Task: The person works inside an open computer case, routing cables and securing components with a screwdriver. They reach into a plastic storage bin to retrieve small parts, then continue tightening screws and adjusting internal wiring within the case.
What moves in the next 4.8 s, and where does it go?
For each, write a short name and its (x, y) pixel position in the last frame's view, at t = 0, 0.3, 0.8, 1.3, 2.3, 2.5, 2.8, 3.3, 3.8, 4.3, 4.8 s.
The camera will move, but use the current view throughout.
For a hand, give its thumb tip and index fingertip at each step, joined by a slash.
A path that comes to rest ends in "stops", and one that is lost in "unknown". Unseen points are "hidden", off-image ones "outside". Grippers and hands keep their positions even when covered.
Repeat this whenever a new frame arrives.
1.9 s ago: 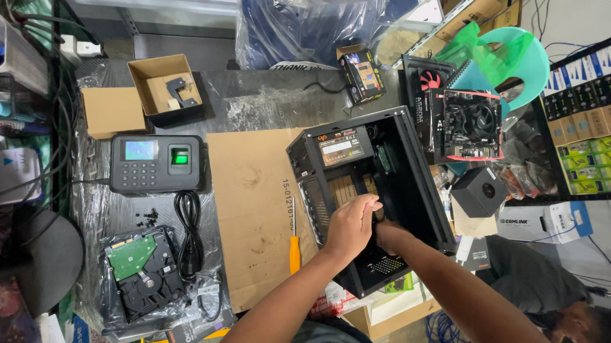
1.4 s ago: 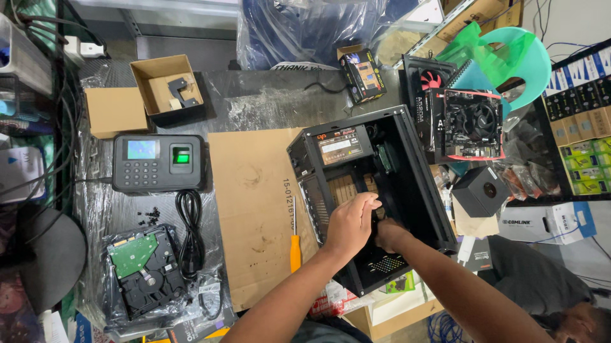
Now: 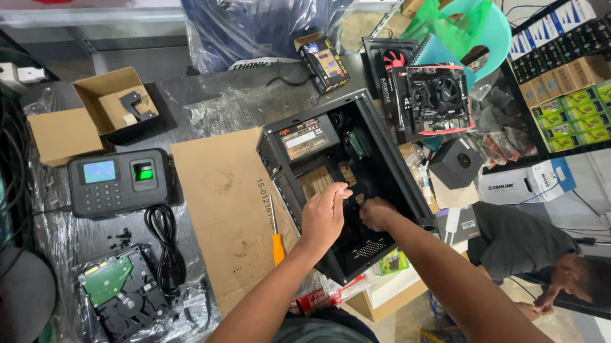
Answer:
black open computer case: (347, 184) (347, 184) (347, 184) (356, 182) (357, 185) (357, 185) (356, 184) (355, 184) (353, 183) (342, 176) (310, 166)
left hand: (342, 190)/(344, 185) (344, 190)/(345, 185) (348, 192)/(349, 186) (399, 267)/(400, 266) (396, 286)/(405, 278) (396, 288)/(405, 279) (397, 288)/(404, 280) (394, 286)/(402, 277) (390, 282)/(396, 276) (368, 259)/(377, 247) (285, 163)/(304, 157)
right hand: (365, 217)/(364, 218) (367, 220)/(366, 220) (365, 221)/(365, 214) (385, 226)/(386, 225) (380, 215)/(382, 214) (383, 222)/(383, 221) (381, 222)/(382, 221) (376, 222)/(381, 218) (378, 222)/(378, 219) (361, 213)/(363, 211) (308, 175)/(303, 169)

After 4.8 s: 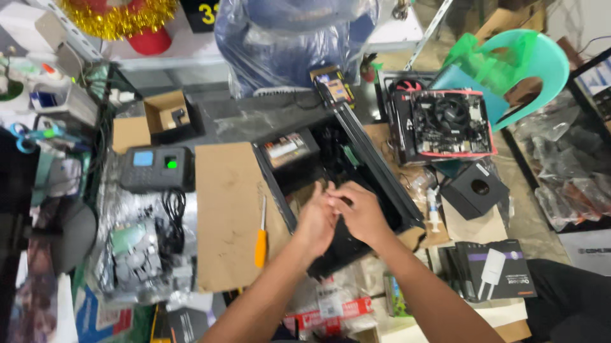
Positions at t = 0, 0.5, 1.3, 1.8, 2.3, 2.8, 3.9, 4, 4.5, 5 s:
black open computer case: (336, 191) (314, 182) (294, 199) stops
left hand: (318, 188)/(337, 185) (289, 235)/(253, 216) (202, 236)/(211, 231) (191, 251)/(208, 248) (196, 246)/(214, 246) stops
right hand: (333, 198)/(330, 193) (306, 205)/(309, 199) (237, 241)/(232, 239) (234, 253)/(230, 250) (240, 246)/(232, 246) (241, 245)/(237, 244) (236, 253)/(226, 251) (238, 250)/(226, 248) stops

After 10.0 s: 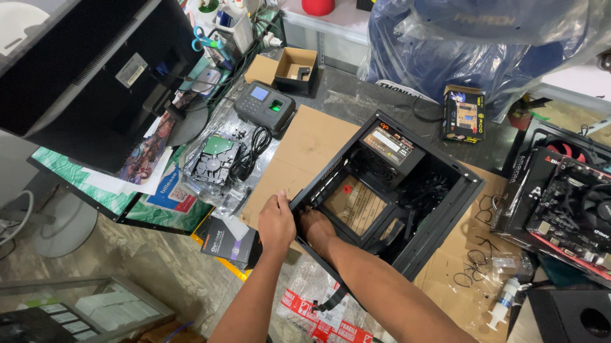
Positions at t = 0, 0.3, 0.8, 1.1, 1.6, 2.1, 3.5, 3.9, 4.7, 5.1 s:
black open computer case: (383, 209) (384, 209) (386, 207) (384, 208) (374, 203) (401, 202) hidden hidden hidden hidden
left hand: (281, 191)/(287, 204) (281, 192)/(287, 205) (285, 191)/(287, 206) (285, 191)/(287, 204) (294, 186)/(289, 193) (455, 205)/(468, 176) unknown
right hand: (303, 219)/(299, 215) (305, 219)/(302, 216) (304, 214)/(301, 214) (307, 220)/(302, 215) (314, 217)/(320, 213) (471, 208)/(477, 195) unknown

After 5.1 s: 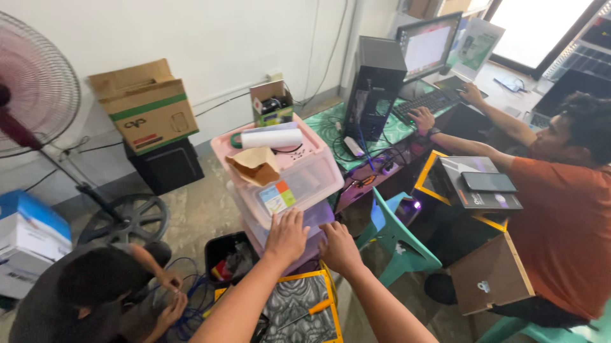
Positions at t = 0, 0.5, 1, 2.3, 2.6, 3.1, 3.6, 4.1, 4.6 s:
small dark-handled hand tool: hidden hidden hidden hidden hidden hidden hidden (342, 207) (289, 254)
left hand: (309, 229)/(300, 210) (334, 190)/(326, 176) (356, 203)/(345, 190) (324, 201)/(313, 189) (330, 213)/(322, 197) (338, 228)/(337, 212) (327, 240)/(327, 225) (315, 267)/(313, 253) (283, 273)/(264, 260)
right hand: (322, 241)/(322, 227) (346, 196)/(345, 184) (366, 180)/(365, 168) (337, 192)/(335, 177) (340, 212)/(341, 198) (338, 213)/(339, 212) (322, 216)/(323, 210) (338, 208)/(345, 205) (289, 239)/(295, 241)

